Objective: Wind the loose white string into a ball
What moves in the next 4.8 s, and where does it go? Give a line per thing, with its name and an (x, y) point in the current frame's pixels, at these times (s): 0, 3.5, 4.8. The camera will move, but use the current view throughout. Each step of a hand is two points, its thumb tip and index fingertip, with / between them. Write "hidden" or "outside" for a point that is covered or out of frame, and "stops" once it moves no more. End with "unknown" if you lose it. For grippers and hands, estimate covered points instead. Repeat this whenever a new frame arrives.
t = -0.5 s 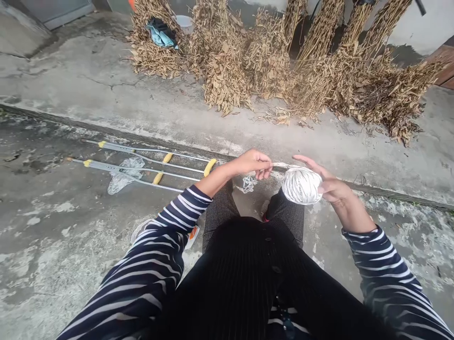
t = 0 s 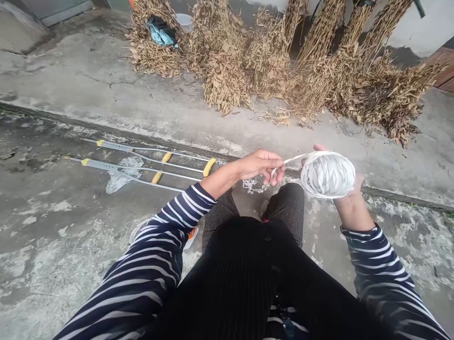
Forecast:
ball of white string: (328, 175) (450, 102) hidden
right hand: (345, 170)/(313, 150) outside unknown

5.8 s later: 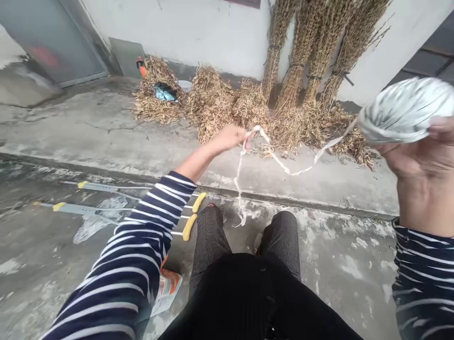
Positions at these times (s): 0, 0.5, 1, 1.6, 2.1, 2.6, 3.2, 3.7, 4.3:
ball of white string: (408, 111) (299, 166) (301, 162) (299, 154) (288, 145) (271, 179) (266, 204) (282, 190) (294, 188)
right hand: (421, 124)/(436, 99) (309, 170)/(297, 148) (304, 167)/(304, 150) (293, 176)/(305, 138) (281, 160)/(294, 132) (268, 190)/(268, 169) (274, 214)/(262, 188) (288, 189)/(275, 173) (302, 186)/(286, 170)

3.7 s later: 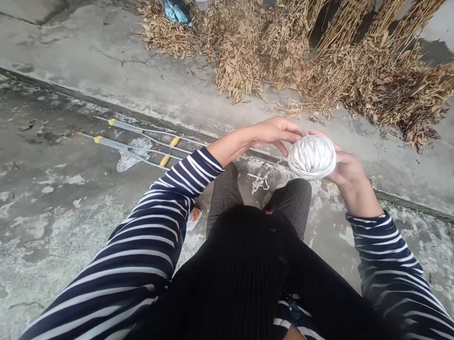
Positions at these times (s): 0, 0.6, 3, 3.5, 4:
ball of white string: (312, 157) (330, 157) hidden hidden hidden
left hand: (297, 134)/(300, 130) (291, 139)/(289, 137) (283, 113)/(286, 117) (291, 104)/(287, 110) (278, 152)/(279, 150)
right hand: (321, 157)/(307, 135) (344, 157)/(324, 133) unknown

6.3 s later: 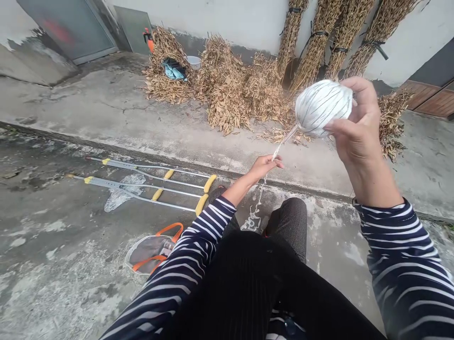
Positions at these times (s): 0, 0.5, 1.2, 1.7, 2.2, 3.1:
ball of white string: (323, 108) (309, 121) (302, 135) (270, 187) (273, 192) (295, 194)
left hand: (279, 161)/(282, 161) (284, 156)/(285, 160) (280, 187)/(284, 195) (269, 145)/(279, 161) (266, 137)/(274, 152) (283, 187)/(285, 183)
right hand: (321, 120)/(339, 91) (307, 129)/(319, 105) (291, 148)/(303, 126) (272, 197)/(268, 178) (269, 201)/(272, 182) (302, 194)/(292, 180)

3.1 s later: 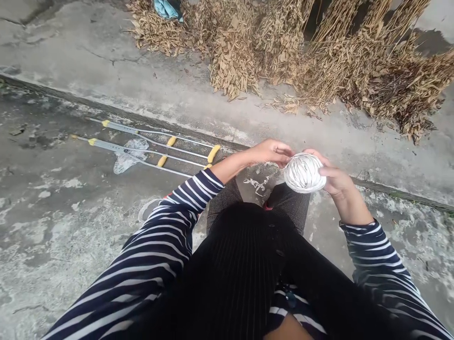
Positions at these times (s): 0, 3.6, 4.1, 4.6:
left hand: (292, 164)/(294, 160) (258, 154)/(258, 152) (250, 142)/(246, 141) (346, 39)/(355, 27)

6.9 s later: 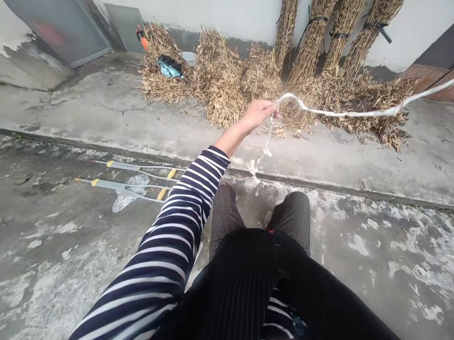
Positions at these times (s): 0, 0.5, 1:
left hand: (278, 108)/(278, 116) (287, 102)/(287, 113) (270, 159)/(271, 156)

